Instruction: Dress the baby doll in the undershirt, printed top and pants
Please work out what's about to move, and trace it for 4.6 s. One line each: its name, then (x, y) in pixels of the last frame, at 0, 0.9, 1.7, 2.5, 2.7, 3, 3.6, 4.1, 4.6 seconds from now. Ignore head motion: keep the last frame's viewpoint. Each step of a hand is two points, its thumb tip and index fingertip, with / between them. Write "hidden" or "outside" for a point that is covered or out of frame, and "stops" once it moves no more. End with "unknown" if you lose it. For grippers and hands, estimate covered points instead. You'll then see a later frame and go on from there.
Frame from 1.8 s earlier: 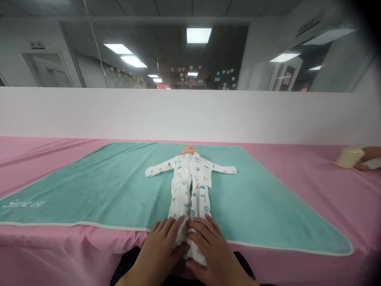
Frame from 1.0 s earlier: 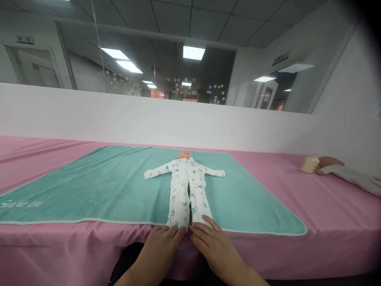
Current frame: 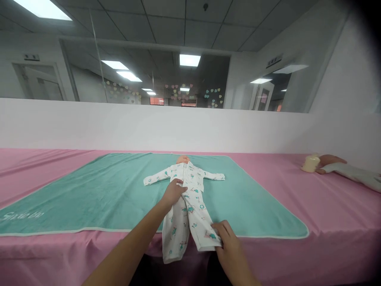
white printed baby pants: (186, 217) (188, 215) (187, 202) stops
left hand: (186, 187)/(184, 184) (192, 201)/(196, 194) (181, 170)/(183, 170) (184, 174)/(183, 176) (185, 171)/(184, 173) (186, 172)/(185, 174) (186, 172)/(186, 174) (187, 173)/(186, 175) (185, 177)/(187, 174)
right hand: (222, 240)/(209, 230) (211, 233)/(203, 227) (186, 171)/(190, 176) (189, 172)/(193, 177) (187, 171)/(190, 177) (187, 173)/(188, 179) (188, 173)/(188, 179) (188, 173)/(188, 177) (188, 176)/(187, 177)

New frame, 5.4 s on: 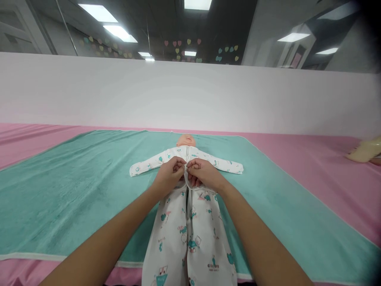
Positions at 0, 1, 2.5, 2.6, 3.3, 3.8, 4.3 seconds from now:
left hand: (185, 168)/(186, 166) (186, 155)/(184, 158) (184, 152)/(184, 152) (184, 153)/(185, 152) (184, 154)/(187, 152) (184, 151)/(185, 150) (183, 146)/(186, 149)
right hand: (188, 169)/(187, 170) (190, 155)/(194, 161) (189, 151)/(188, 159) (189, 152)/(189, 159) (186, 158)/(186, 155) (187, 155)/(188, 154) (190, 147)/(190, 155)

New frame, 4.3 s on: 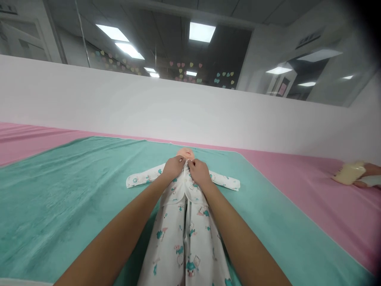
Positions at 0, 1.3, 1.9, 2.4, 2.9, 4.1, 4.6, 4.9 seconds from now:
right hand: (190, 161)/(190, 169) (191, 157)/(191, 162) (191, 159)/(190, 164) (187, 161)/(188, 162) (187, 159)/(188, 163) (188, 160)/(187, 161) stops

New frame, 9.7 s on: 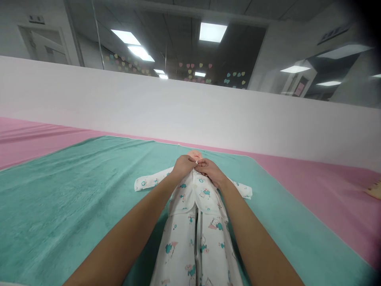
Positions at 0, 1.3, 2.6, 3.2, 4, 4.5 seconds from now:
left hand: (195, 166)/(196, 165) (187, 165)/(194, 164) (142, 173)/(137, 164) (137, 177)/(127, 164) (170, 184)/(169, 170) (151, 188)/(146, 175)
right hand: (195, 168)/(198, 164) (211, 168)/(209, 165) (248, 190)/(251, 178) (249, 190)/(262, 178) (219, 189)/(219, 177) (243, 198)/(247, 189)

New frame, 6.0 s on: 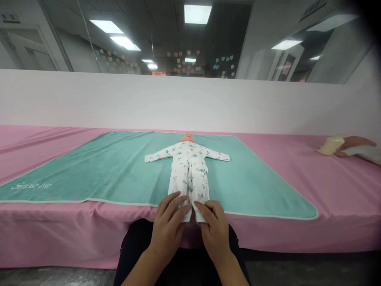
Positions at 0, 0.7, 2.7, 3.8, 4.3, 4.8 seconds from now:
baby doll: (188, 140) (188, 140) (188, 140) (188, 133) stops
white printed baby top: (189, 154) (189, 154) (189, 154) (190, 141) (188, 135) (188, 138)
white printed baby pants: (189, 188) (189, 189) (189, 199) (192, 175) (188, 163) (187, 167)
left hand: (177, 215)/(191, 208) (195, 216)/(201, 203) (185, 250)/(189, 225) (186, 143)/(186, 150) (184, 136)/(186, 139) (181, 141)/(178, 143)
right hand: (204, 215)/(195, 203) (200, 224)/(189, 215) unknown

